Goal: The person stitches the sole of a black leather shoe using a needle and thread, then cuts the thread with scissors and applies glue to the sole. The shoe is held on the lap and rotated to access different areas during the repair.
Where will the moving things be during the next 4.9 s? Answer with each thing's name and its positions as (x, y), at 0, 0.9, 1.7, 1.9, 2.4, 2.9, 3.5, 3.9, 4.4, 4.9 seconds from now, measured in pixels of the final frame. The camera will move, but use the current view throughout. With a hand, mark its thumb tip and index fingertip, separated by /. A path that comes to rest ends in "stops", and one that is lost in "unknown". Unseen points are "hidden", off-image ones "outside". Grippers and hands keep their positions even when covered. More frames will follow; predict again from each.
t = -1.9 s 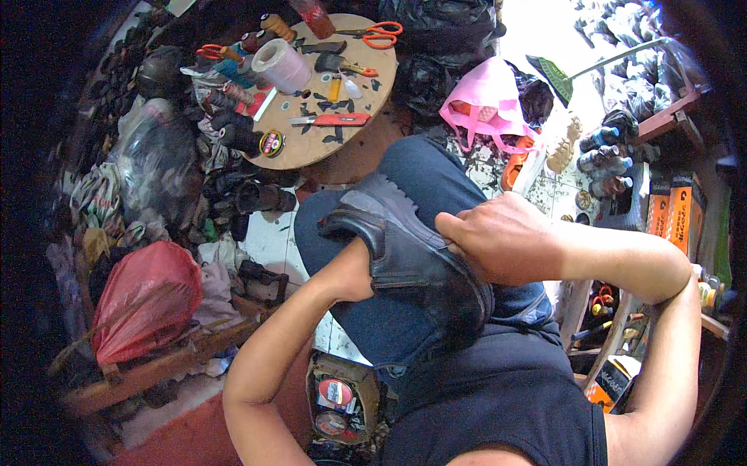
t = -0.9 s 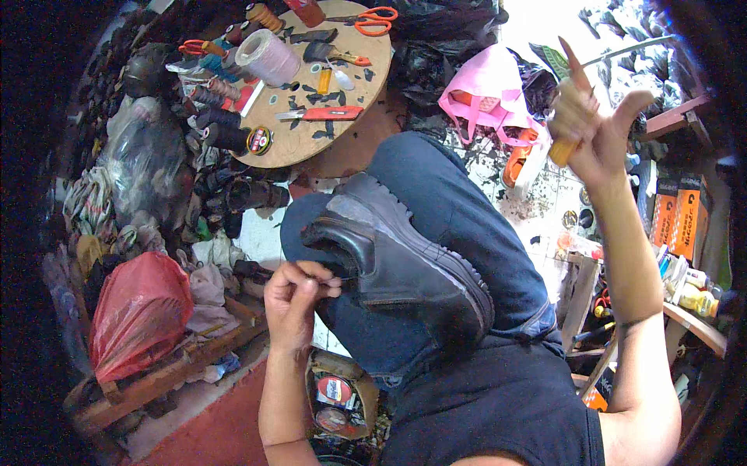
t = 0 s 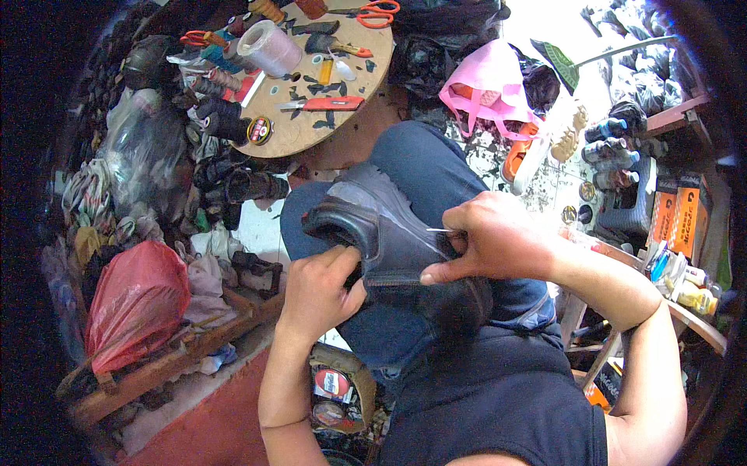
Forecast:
stitching awl with yellow handle: (453, 233) hidden (496, 263) (492, 260) (482, 254) (502, 234) (522, 211) (485, 216) (496, 241) (487, 262)
thin dark stitching thread: hidden (479, 223) hidden hidden hidden hidden (492, 226) (472, 244) hidden hidden
left hand: (363, 280)/(354, 263) (273, 320)/(265, 323) (404, 282)/(400, 223) (415, 285)/(409, 226) (416, 281)/(409, 219) (423, 271)/(414, 221) (394, 263)/(395, 214) (363, 258)/(354, 266) (331, 250)/(318, 249) (297, 279)/(282, 297)
right hand: (431, 285)/(470, 246) (504, 200)/(498, 183) (505, 272)/(470, 257) (505, 258)/(473, 252) (499, 257)/(461, 258) (486, 262)/(484, 252) (500, 257)/(554, 209) (517, 257)/(512, 197) (476, 280)/(484, 244) (449, 221)/(457, 251)

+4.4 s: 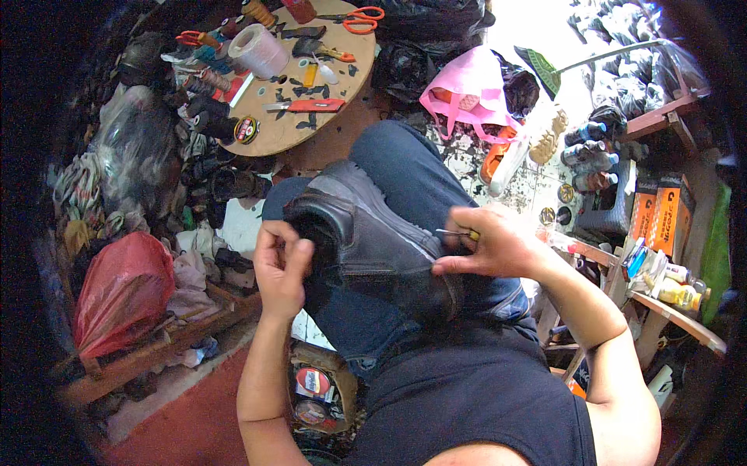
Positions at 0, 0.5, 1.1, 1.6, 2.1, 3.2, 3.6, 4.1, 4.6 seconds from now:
stitching awl with yellow handle: (465, 234) (455, 252) (465, 258) hidden hidden hidden (485, 212) (548, 170) (471, 239)
thin dark stitching thread: hidden hidden hidden hidden hidden hidden (454, 224) (485, 204) hidden
left hand: (307, 239)/(295, 239) (276, 271)/(261, 289) (324, 250)/(326, 242) (384, 262)/(389, 228) (392, 254)/(399, 240) (374, 252)/(376, 216) (335, 253)/(327, 252) (262, 239)/(265, 248) (341, 258)/(341, 248)
right hand: (445, 271)/(454, 237) (418, 213)/(426, 242) (468, 273)/(443, 252) (476, 244)/(471, 242) (471, 250)/(463, 251) (445, 255)/(451, 241) (479, 265)/(513, 223) (612, 129)/(527, 103) (442, 260)/(463, 253)

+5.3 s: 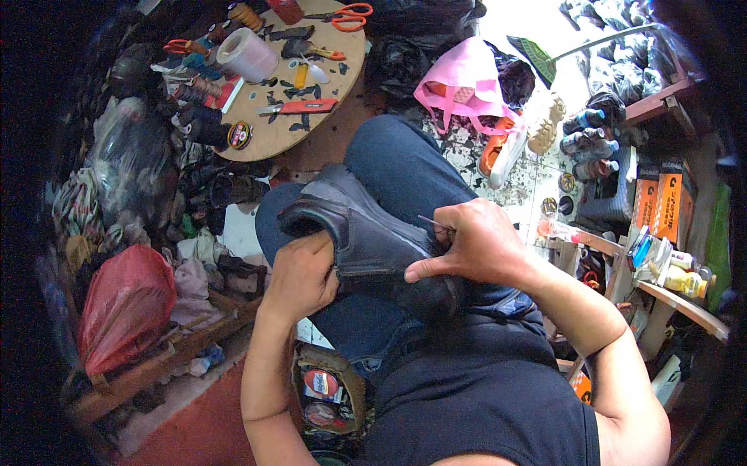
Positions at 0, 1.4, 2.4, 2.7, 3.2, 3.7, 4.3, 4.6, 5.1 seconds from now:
stitching awl with yellow handle: (439, 226) (519, 215) (468, 260) (464, 256) hidden hidden hidden (447, 250) (501, 230)
thin dark stitching thread: hidden (476, 234) (449, 237) hidden hidden hidden hidden hidden (467, 238)
left hand: (332, 270)/(330, 253) (232, 303)/(223, 308) (381, 270)/(387, 234) (397, 260)/(409, 250) (389, 262)/(397, 250) (388, 253)/(397, 245) (395, 267)/(403, 244) (373, 265)/(376, 222) (360, 268)/(363, 249)
right hand: (413, 273)/(458, 243) (513, 196)/(505, 183) (479, 262)/(463, 262) (463, 259)/(452, 261) (471, 264)/(446, 262) (454, 268)/(440, 260) (450, 267)/(454, 255) (451, 256)/(472, 244) (500, 282)/(537, 240)

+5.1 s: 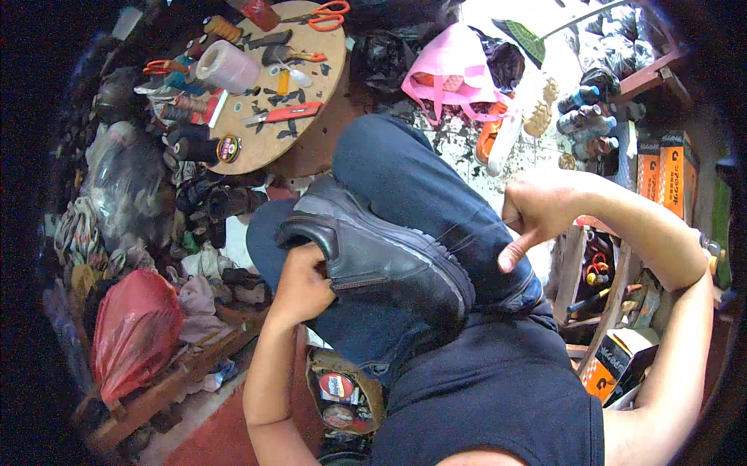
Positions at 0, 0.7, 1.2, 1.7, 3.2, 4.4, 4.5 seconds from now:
stitching awl with yellow handle: (502, 223) (482, 240) (466, 254) hidden hidden hidden (453, 260)
left hand: (360, 274)/(361, 254) (241, 282)/(245, 287) (326, 275)/(323, 268) (254, 302)/(243, 324) (404, 266)/(419, 258) (390, 267)/(403, 251) (365, 266)/(374, 238)
right hand: (504, 278)/(540, 230) (522, 170)/(475, 150) (431, 297)/(470, 254) (420, 286)/(461, 269) (493, 271)/(466, 266) (461, 265)/(464, 252) (459, 266)/(472, 257)

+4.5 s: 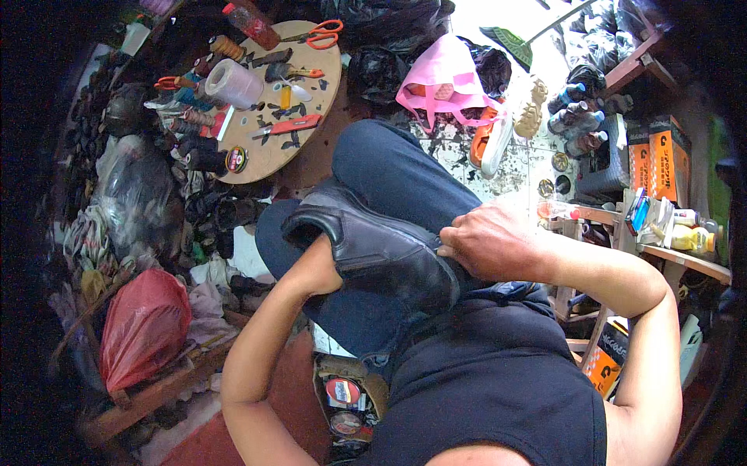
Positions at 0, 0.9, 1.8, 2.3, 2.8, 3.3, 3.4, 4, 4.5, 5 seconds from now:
black leather shoe: (376, 247) (374, 245) (374, 245) (374, 245) (374, 245) (374, 245) (374, 245) (371, 244) (377, 246) (399, 259)
stitching awl with yellow handle: (444, 249) (507, 178) (455, 229) (479, 265) (489, 260) (501, 254) (484, 237) (442, 240) (451, 247) hidden
thin dark stitching thread: hidden (456, 220) (432, 228) (449, 222) (478, 212) hidden hidden hidden hidden hidden
left hand: (363, 261)/(372, 235) (304, 269)/(298, 276) (306, 272)/(299, 268) (335, 280)/(330, 270) (259, 285)/(255, 287) (267, 263)/(266, 263) (325, 270)/(308, 262) (314, 288)/(290, 307) (331, 252)/(323, 227) (366, 233)/(365, 222)
right hand: (450, 255)/(461, 246) (518, 211)/(498, 216) (465, 230)/(460, 225) (479, 276)/(500, 254) (546, 163)/(564, 149) (486, 224)/(483, 239) (453, 247)/(463, 247) (417, 279)/(454, 256) (435, 274)/(461, 261) (450, 236)/(464, 258)

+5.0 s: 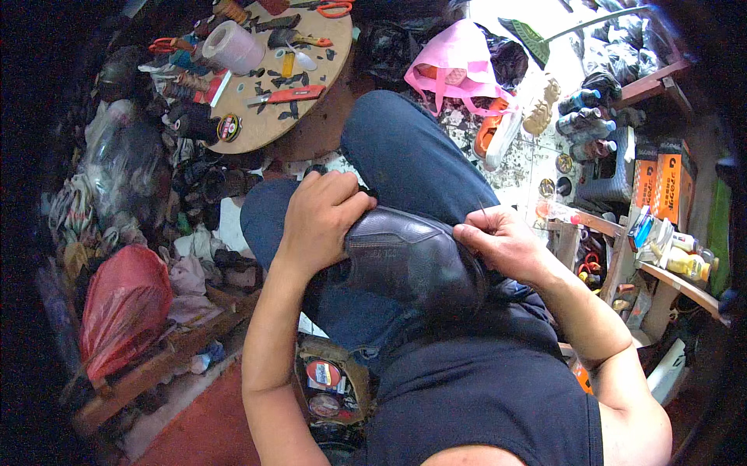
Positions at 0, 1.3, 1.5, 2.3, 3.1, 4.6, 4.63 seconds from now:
black leather shoe: (399, 250) (392, 259) (392, 259) (367, 247) stops
stitching awl with yellow handle: hidden (530, 232) (523, 234) (495, 242) (491, 263) hidden hidden
thin dark stitching thread: hidden (478, 241) hidden hidden (465, 216) hidden hidden
left hand: (366, 219)/(367, 207) (300, 289)/(289, 284) (285, 274)/(290, 285) (390, 261)/(412, 235) (388, 255)/(407, 228) (390, 263)/(405, 244) (389, 263)/(404, 244)
right hand: (456, 230)/(467, 254) (501, 212)/(499, 219) (466, 239)/(468, 241) (469, 212)/(468, 223) (486, 272)/(453, 252) (474, 255)/(474, 254) (474, 255)/(475, 254)

